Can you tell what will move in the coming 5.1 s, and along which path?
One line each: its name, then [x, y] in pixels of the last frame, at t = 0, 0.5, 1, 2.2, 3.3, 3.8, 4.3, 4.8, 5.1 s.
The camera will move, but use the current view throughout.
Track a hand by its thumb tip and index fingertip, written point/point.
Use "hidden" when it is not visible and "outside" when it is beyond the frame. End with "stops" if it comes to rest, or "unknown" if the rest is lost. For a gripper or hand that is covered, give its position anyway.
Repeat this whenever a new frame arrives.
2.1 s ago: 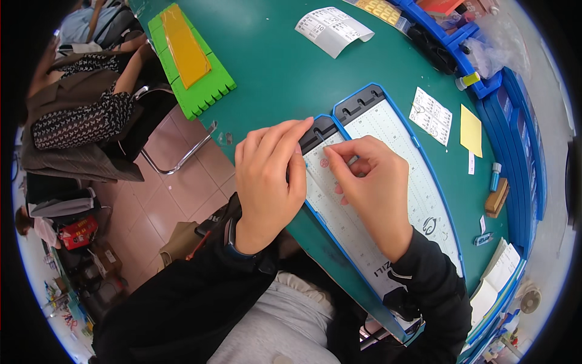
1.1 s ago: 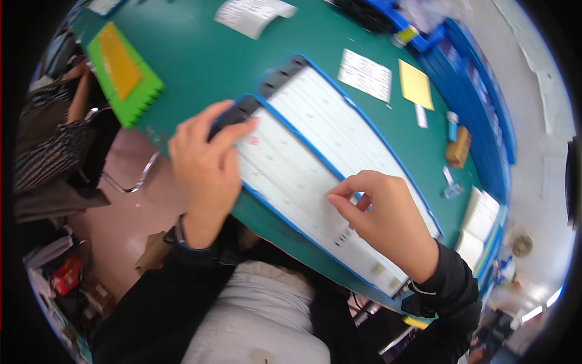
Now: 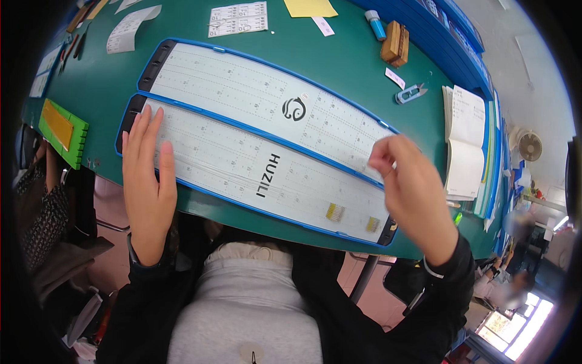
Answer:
black-handled pliers: hidden [434, 224] [434, 224] [447, 206] [401, 173] [399, 168] [393, 170] [397, 169] [408, 171]
left hand: [164, 151]/[163, 113] [314, 243]/[330, 196] [298, 228]/[323, 195] [292, 228]/[326, 190] [287, 225]/[329, 189] [283, 226]/[336, 191] [288, 223]/[332, 178] [288, 222]/[320, 185] [290, 219]/[323, 183]
right hand: [379, 160]/[381, 157] [361, 201]/[367, 194] unknown

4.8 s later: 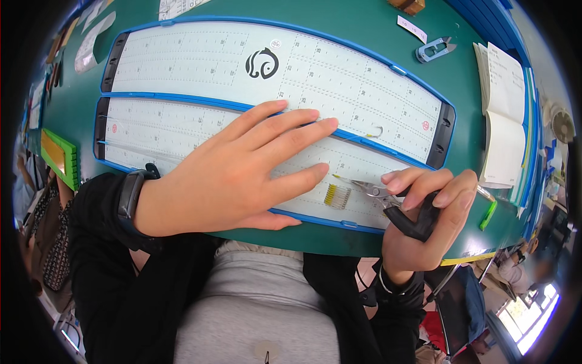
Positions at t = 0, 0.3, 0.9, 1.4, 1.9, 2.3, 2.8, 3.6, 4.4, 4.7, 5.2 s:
black-handled pliers: [402, 206] [410, 206] [403, 211] [388, 208] [391, 210] [394, 211] [393, 206] [402, 212] [401, 209] [405, 211] [455, 199]
right hand: [479, 197]/[441, 195] [478, 198]/[441, 194] [488, 216]/[455, 201] [484, 206]/[447, 194] [482, 203]/[445, 196] [483, 206]/[446, 199] [478, 194]/[445, 198] [484, 199]/[454, 204] [478, 193]/[446, 200] [481, 199]/[445, 201] [419, 165]/[426, 158]

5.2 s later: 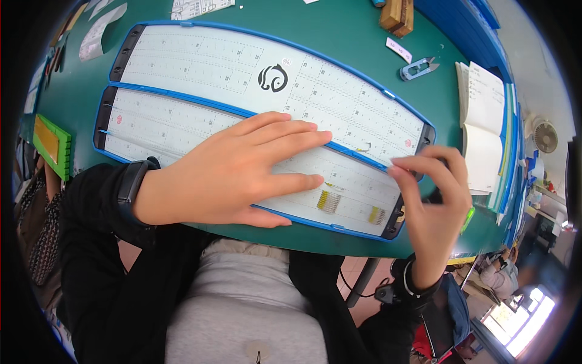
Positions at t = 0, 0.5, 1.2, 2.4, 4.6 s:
black-handled pliers: [435, 196] hidden hidden [395, 227] [402, 228]
open blue and white fishing rig case: [262, 119] [249, 119] [249, 123] stops
fishing hook on thin clear line: [365, 148] [364, 166] [362, 190] [347, 195] [347, 195]
left hand: [276, 216]/[314, 183] [257, 217]/[308, 160] [303, 249]/[347, 189] [281, 236]/[328, 208] [280, 232]/[334, 195]
right hand: [402, 173]/[408, 166] [394, 152]/[395, 147] [377, 195]/[390, 190] [456, 224]/[434, 221] [462, 222]/[441, 223]

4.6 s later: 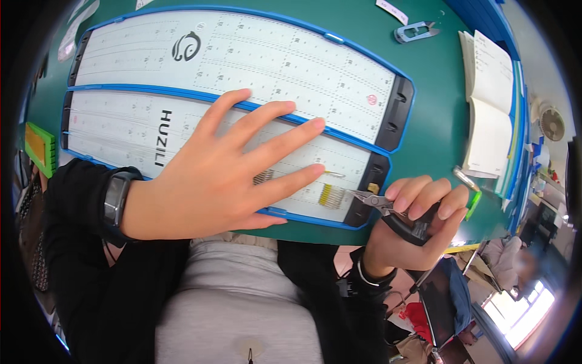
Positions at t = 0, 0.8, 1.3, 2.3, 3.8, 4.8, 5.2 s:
black-handled pliers: [398, 213] [390, 204] [395, 206] [410, 229] [426, 202] stops
right hand: [469, 209]/[444, 209] [467, 205]/[438, 202] [469, 206]/[440, 205] [474, 233]/[445, 223] [454, 245]/[456, 245] outside unknown

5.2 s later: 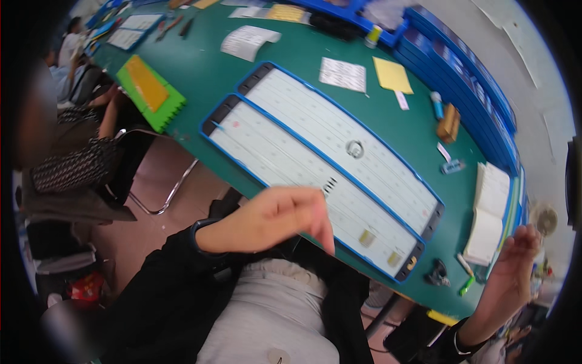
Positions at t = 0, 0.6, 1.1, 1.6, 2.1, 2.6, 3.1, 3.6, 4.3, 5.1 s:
left hand: [316, 219]/[305, 240] [321, 214]/[318, 213] [226, 126]/[221, 115] [227, 127]/[231, 111] [227, 126]/[230, 110] [234, 136]/[237, 139] [238, 189]/[258, 152] [316, 196]/[327, 194] [178, 119]/[188, 115] [227, 123]/[231, 108]
right hand: [532, 257]/[530, 236] [415, 220]/[420, 193] [370, 192]/[369, 182] [263, 126]/[268, 126] [257, 121]/[264, 123] [259, 125]/[264, 124] [338, 162]/[338, 154] [356, 213]/[356, 203] [349, 181]/[352, 175] [252, 121]/[260, 123]

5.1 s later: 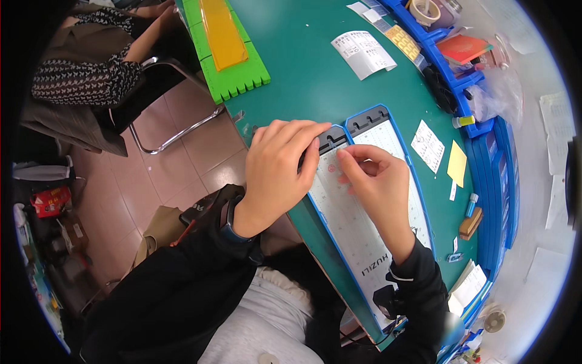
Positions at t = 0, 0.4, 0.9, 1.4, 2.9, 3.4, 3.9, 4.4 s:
black-handled pliers: [400, 332] [400, 332] [400, 332] [400, 332] [400, 332] [400, 332] [400, 332] [403, 317]
left hand: [313, 141]/[327, 128] [311, 143]/[327, 129] [301, 143]/[327, 138] [322, 179]/[331, 144] [356, 306]/[389, 287] [359, 306]/[388, 284] [357, 305]/[383, 283] [353, 307]/[380, 286]
right hand: [341, 155]/[342, 157] [343, 153]/[343, 156] [390, 238]/[392, 228] [435, 240]/[440, 233] [468, 327]/[480, 314] outside [393, 331]/[420, 322] [432, 326]/[428, 318]

